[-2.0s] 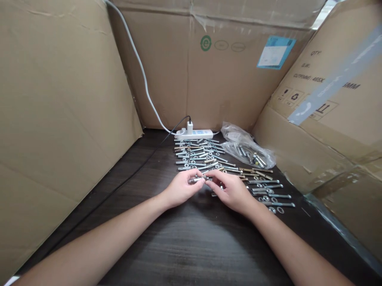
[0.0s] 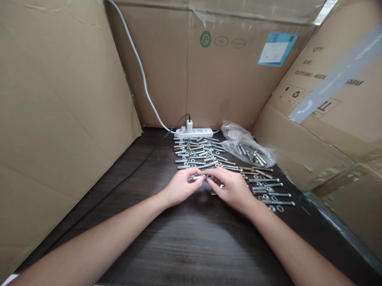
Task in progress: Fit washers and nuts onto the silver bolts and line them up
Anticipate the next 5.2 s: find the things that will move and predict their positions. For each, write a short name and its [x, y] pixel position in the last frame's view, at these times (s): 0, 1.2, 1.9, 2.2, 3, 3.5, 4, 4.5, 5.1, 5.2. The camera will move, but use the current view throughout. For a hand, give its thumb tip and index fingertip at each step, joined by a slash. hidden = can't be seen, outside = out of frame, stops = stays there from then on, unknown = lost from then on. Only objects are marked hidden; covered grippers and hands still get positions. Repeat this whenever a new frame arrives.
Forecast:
silver bolt with nut: [199, 177] [199, 177] [201, 179] [201, 179] [201, 179] [201, 178] [202, 179] [210, 173] stops
left hand: [205, 178]/[206, 181] [205, 179]/[205, 181] [206, 180]/[206, 183] [206, 181]/[206, 183] [206, 181]/[206, 183] [205, 179]/[204, 183] [205, 179]/[204, 186] [205, 180]/[201, 187] [207, 180]/[206, 189] [207, 180]/[209, 190]
right hand: [210, 180]/[203, 175] [209, 182]/[203, 175] [209, 183]/[204, 178] [211, 183]/[205, 178] [210, 184]/[203, 177] [208, 182]/[202, 177] [207, 182]/[205, 179] [215, 173]/[214, 171] [208, 175]/[205, 174] [206, 176]/[205, 179]

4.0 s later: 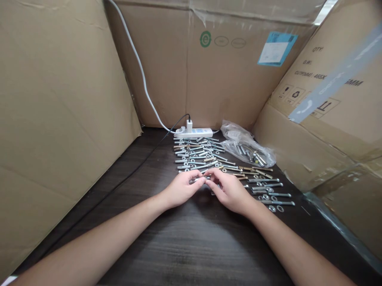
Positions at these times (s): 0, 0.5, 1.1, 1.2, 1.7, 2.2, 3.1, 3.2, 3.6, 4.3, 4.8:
silver bolt with nut: [202, 179] [210, 173] [211, 170] [211, 170] [213, 174] [240, 158] [254, 158] stops
left hand: [205, 179]/[204, 186] [205, 180]/[201, 188] [206, 180]/[206, 189] [207, 180]/[209, 190] [206, 185]/[205, 193] [205, 186]/[205, 194] [204, 188]/[204, 195] [204, 188]/[204, 195] [204, 188]/[205, 196] [204, 190]/[204, 197] [203, 184]/[203, 192]
right hand: [207, 183]/[204, 179] [215, 173]/[214, 171] [208, 175]/[205, 174] [206, 176]/[205, 179] [210, 173]/[217, 182] [237, 153]/[233, 155] [256, 156]/[251, 157] [253, 157]/[250, 156] [252, 158]/[252, 155] [257, 162]/[252, 159] [259, 158]/[253, 157]

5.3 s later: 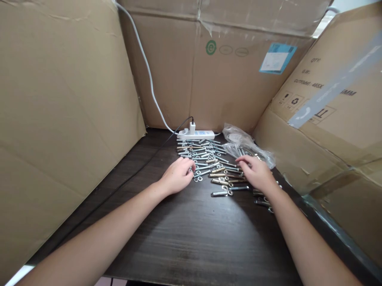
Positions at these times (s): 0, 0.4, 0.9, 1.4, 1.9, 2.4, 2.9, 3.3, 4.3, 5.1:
silver sleeved bolt: [204, 172] [204, 172] [204, 172] [201, 174] [200, 174] [201, 169] [199, 173] [201, 174] [209, 178] [217, 181]
left hand: [189, 172]/[193, 174] [190, 176]/[193, 176] [192, 176]/[192, 176] [184, 176]/[185, 177] [193, 178]/[189, 179] [196, 171]/[195, 170] [199, 177]/[199, 176] [200, 176]/[200, 177] [206, 180]/[205, 179] [206, 182]/[209, 181]
right hand: [241, 163]/[236, 163] [217, 176]/[214, 176] [218, 177]/[208, 171] [216, 180]/[207, 174] [215, 182]/[207, 176] [214, 186]/[206, 171] [210, 191]/[202, 176] [210, 184]/[203, 177] [210, 181]/[206, 177] [212, 184]/[211, 180]

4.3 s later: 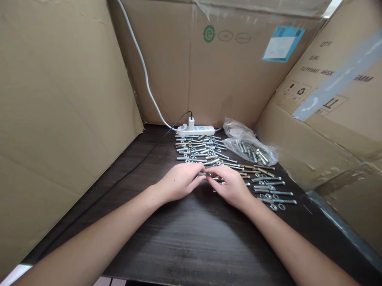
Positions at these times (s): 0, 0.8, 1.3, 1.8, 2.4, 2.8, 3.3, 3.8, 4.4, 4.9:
silver sleeved bolt: [207, 175] [215, 178] [216, 175] [214, 177] stops
silver washer: hidden hidden [199, 179] [198, 176] [198, 172] [202, 173] [204, 175] [207, 178] [211, 178] [210, 178]
left hand: [204, 177]/[204, 177] [204, 179]/[208, 178] [199, 179]/[201, 177] [199, 178]/[198, 179] [201, 173]/[201, 176] [200, 175]/[203, 176] [200, 176]/[205, 176] [203, 183]/[210, 178] [195, 179]/[195, 180] [192, 177]/[193, 179]
right hand: [208, 178]/[204, 174] [210, 181]/[210, 177] [214, 178]/[213, 180] [213, 179]/[211, 182] [210, 179]/[208, 181] [210, 178]/[209, 180] [211, 178]/[208, 181] [208, 182]/[205, 181] [208, 180]/[209, 180] [207, 180]/[209, 181]

